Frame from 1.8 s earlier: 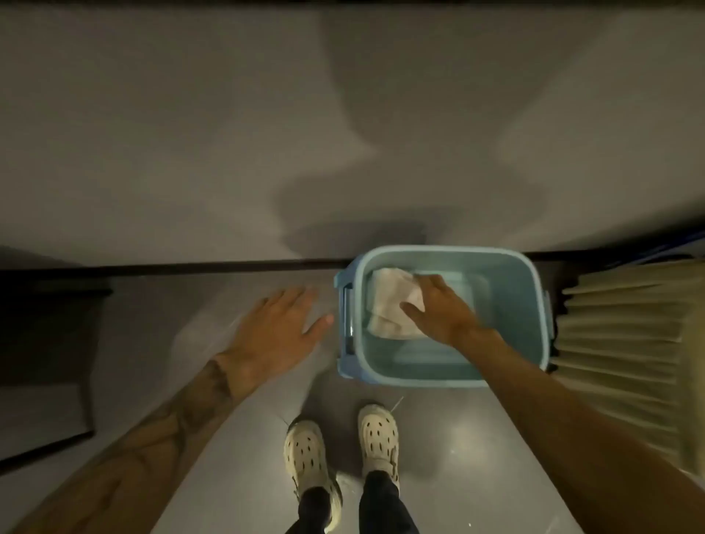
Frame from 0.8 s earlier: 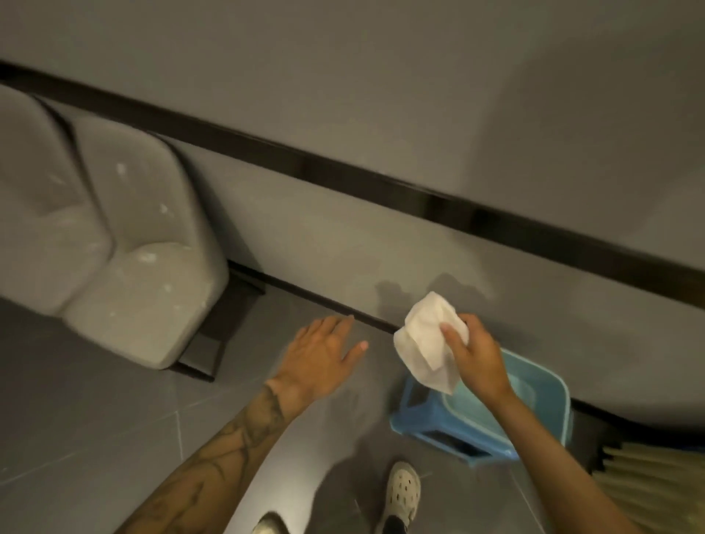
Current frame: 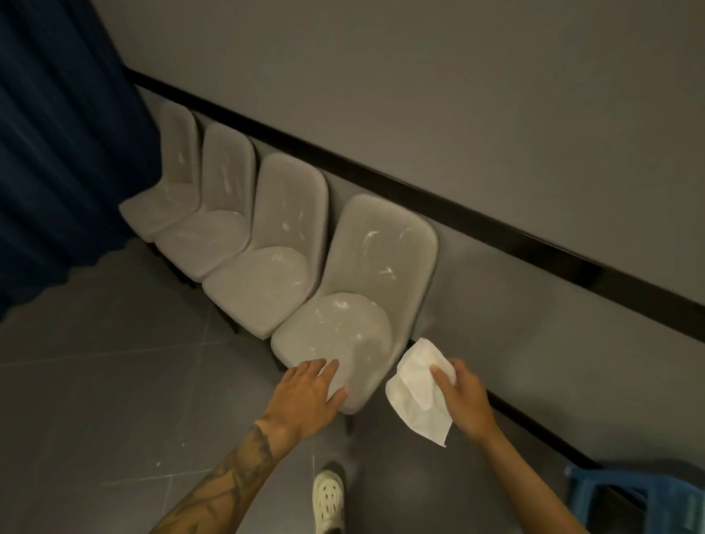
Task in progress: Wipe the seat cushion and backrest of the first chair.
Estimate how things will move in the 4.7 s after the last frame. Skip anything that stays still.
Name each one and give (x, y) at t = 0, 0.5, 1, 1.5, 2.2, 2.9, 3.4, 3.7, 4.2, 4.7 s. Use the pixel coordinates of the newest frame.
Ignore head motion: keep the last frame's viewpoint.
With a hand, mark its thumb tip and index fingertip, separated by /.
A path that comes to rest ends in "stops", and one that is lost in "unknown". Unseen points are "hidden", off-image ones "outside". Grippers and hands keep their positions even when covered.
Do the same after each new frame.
white rag: (421, 390) (348, 332) (342, 338) (344, 351) (365, 346) (355, 356) (368, 341) (368, 336) (367, 328) (357, 329)
left hand: (347, 383)/(336, 352) (293, 320)/(293, 307) (299, 322)/(303, 312) (302, 338)/(303, 325) stops
right hand: (434, 367)/(434, 367) (359, 318)/(360, 322) (355, 329)/(358, 332) (344, 343)/(356, 334) (362, 340)/(373, 329) (351, 352)/(360, 340) (365, 335)/(377, 326) (364, 330)/(375, 322) (366, 322)/(378, 316) (350, 324)/(361, 316)

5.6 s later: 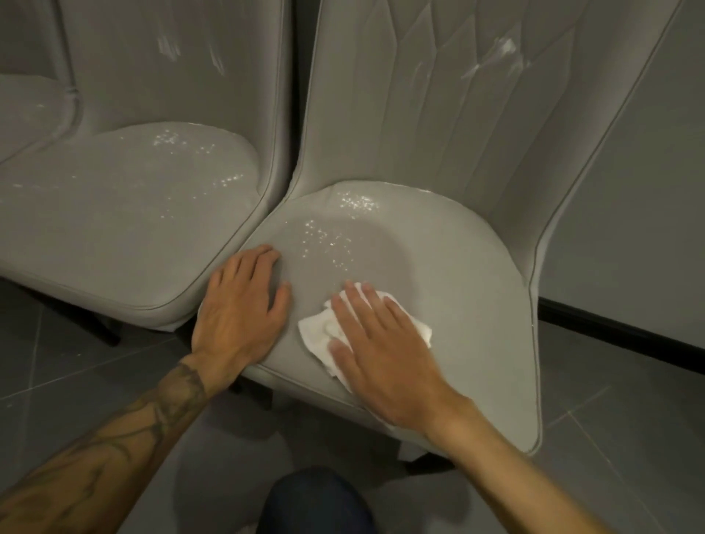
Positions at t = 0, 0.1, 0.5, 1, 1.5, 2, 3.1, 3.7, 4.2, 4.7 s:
white rag: (352, 334) (392, 329) (393, 313) (424, 232) (396, 213) (369, 210) (320, 236) (263, 352) (289, 335) (283, 329)
left hand: (285, 285)/(274, 258) (284, 285)/(274, 257) (283, 285)/(274, 260) (283, 286)/(276, 261) (283, 283)/(277, 259) (283, 283)/(278, 260) (233, 288)/(242, 268) (231, 287)/(244, 261) (241, 295)/(250, 263) (243, 296)/(252, 266)
right hand: (339, 337)/(339, 300) (390, 320)/(389, 284) (385, 303)/(388, 268) (422, 222)/(437, 208) (380, 203)/(396, 186) (360, 200)/(370, 184) (321, 228)/(319, 203) (243, 356)/(230, 322) (284, 334)/(280, 289) (262, 326)/(267, 295)

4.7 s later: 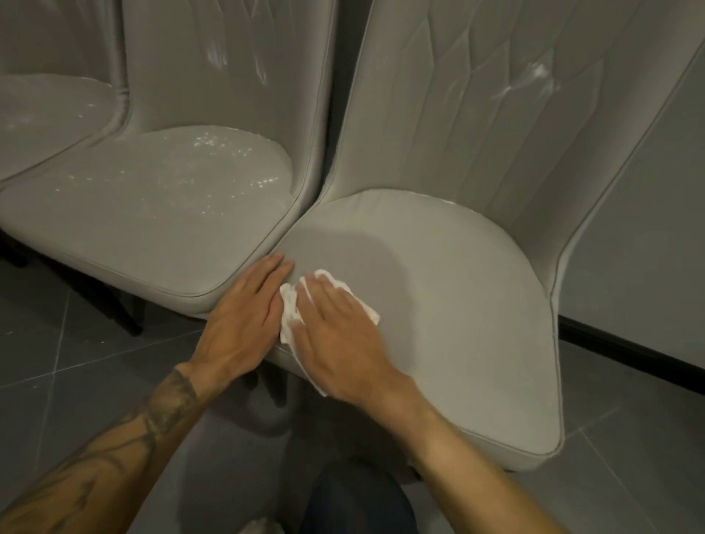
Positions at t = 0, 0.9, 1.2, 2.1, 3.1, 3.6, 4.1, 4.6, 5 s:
white rag: (317, 322) (478, 367) (481, 270) (488, 242) (460, 258) (444, 239) (459, 238) (421, 219) (399, 213)
left hand: (280, 288)/(287, 262) (287, 284)/(288, 262) (311, 252)/(311, 238) (313, 246)/(310, 239) (315, 250)/(310, 241) stops
right hand: (301, 317)/(302, 290) (481, 375)/(483, 337) (491, 264)/(505, 256) (475, 229)/(485, 222) (526, 227)/(516, 234) (451, 228)/(469, 220) (447, 221)/(469, 212) (413, 203)/(432, 192) (386, 197)/(403, 189)

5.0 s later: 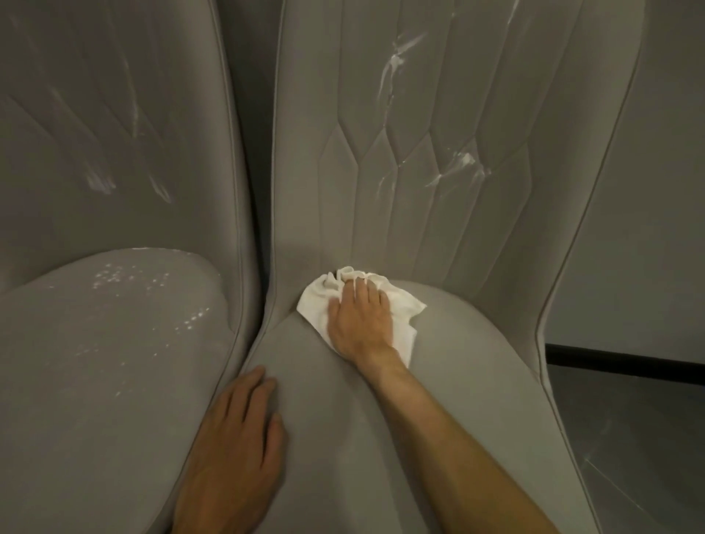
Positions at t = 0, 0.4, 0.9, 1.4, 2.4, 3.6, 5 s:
white rag: (358, 313) (357, 313) (359, 314) (401, 311) (449, 324) outside (438, 336)
left hand: (277, 418)/(271, 390) (273, 419)/(271, 393) (271, 419)/(269, 390) (271, 418)/(270, 388) (265, 419)/(269, 386) (205, 450)/(212, 427) (289, 376)/(276, 346)
right hand: (341, 300)/(356, 282) (330, 307)/(344, 290) (347, 306)/(352, 284) (390, 298)/(391, 278) (425, 312)/(432, 293) outside (416, 326)/(429, 297)

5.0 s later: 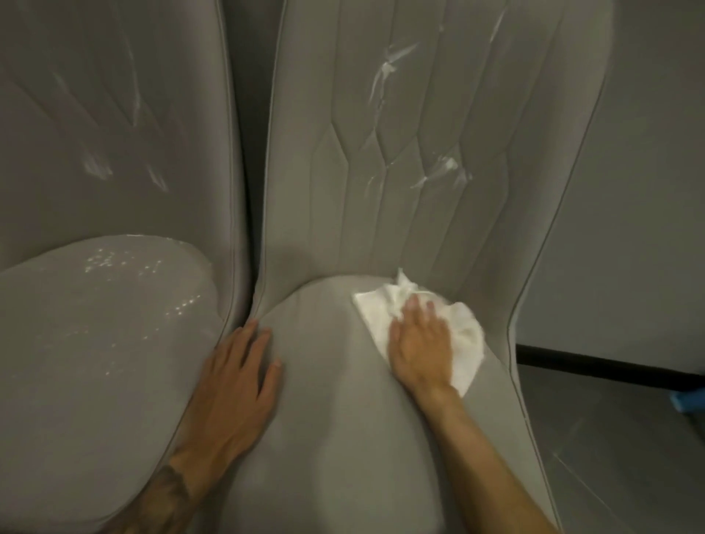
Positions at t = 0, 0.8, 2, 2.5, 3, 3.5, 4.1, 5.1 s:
white rag: (420, 330) (411, 317) (427, 274) (470, 205) (503, 149) (461, 120) (435, 220) (511, 8)
left hand: (276, 362)/(264, 334) (284, 356)/(274, 331) (291, 217)/(279, 199) (340, 31)/outside (333, 32)/outside (332, 33)/outside stops
right hand: (399, 321)/(413, 294) (400, 311)/(403, 284) (437, 256)/(445, 226) (460, 212)/(488, 178) (483, 155)/(519, 106) (443, 132)/(469, 79) (424, 225)/(437, 188) (489, 9)/outside

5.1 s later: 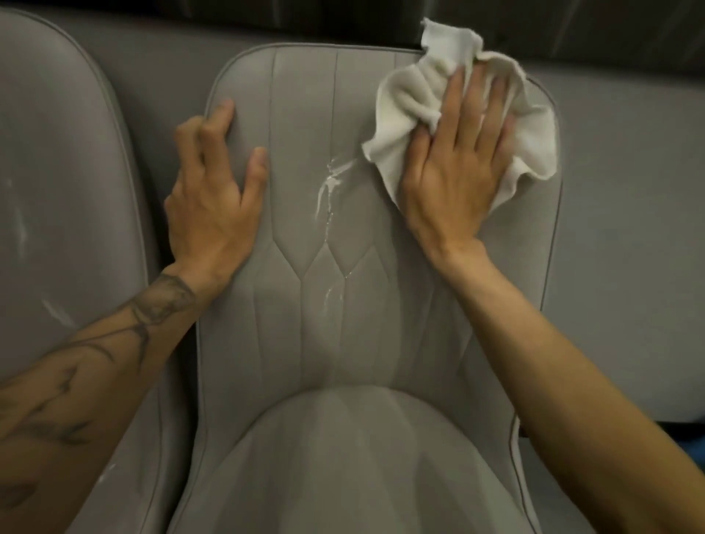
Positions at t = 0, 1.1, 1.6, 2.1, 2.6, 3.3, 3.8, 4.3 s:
white rag: (458, 119) (372, 155) (340, 244) (322, 287) (325, 302) (316, 338) (316, 228) (282, 218)
left hand: (257, 149)/(224, 105) (255, 150)/(226, 107) (261, 151)/(229, 105) (255, 185)/(222, 126) (252, 184)/(221, 129) (239, 196)/(210, 141) (228, 196)/(200, 144) (245, 204)/(211, 172)
right hand: (435, 121)/(476, 73) (354, 174)/(371, 119) (330, 254)/(331, 206) (316, 296)/(319, 250) (318, 313)/(318, 269) (305, 345)/(297, 303) (302, 242)/(308, 193) (267, 233)/(268, 183)

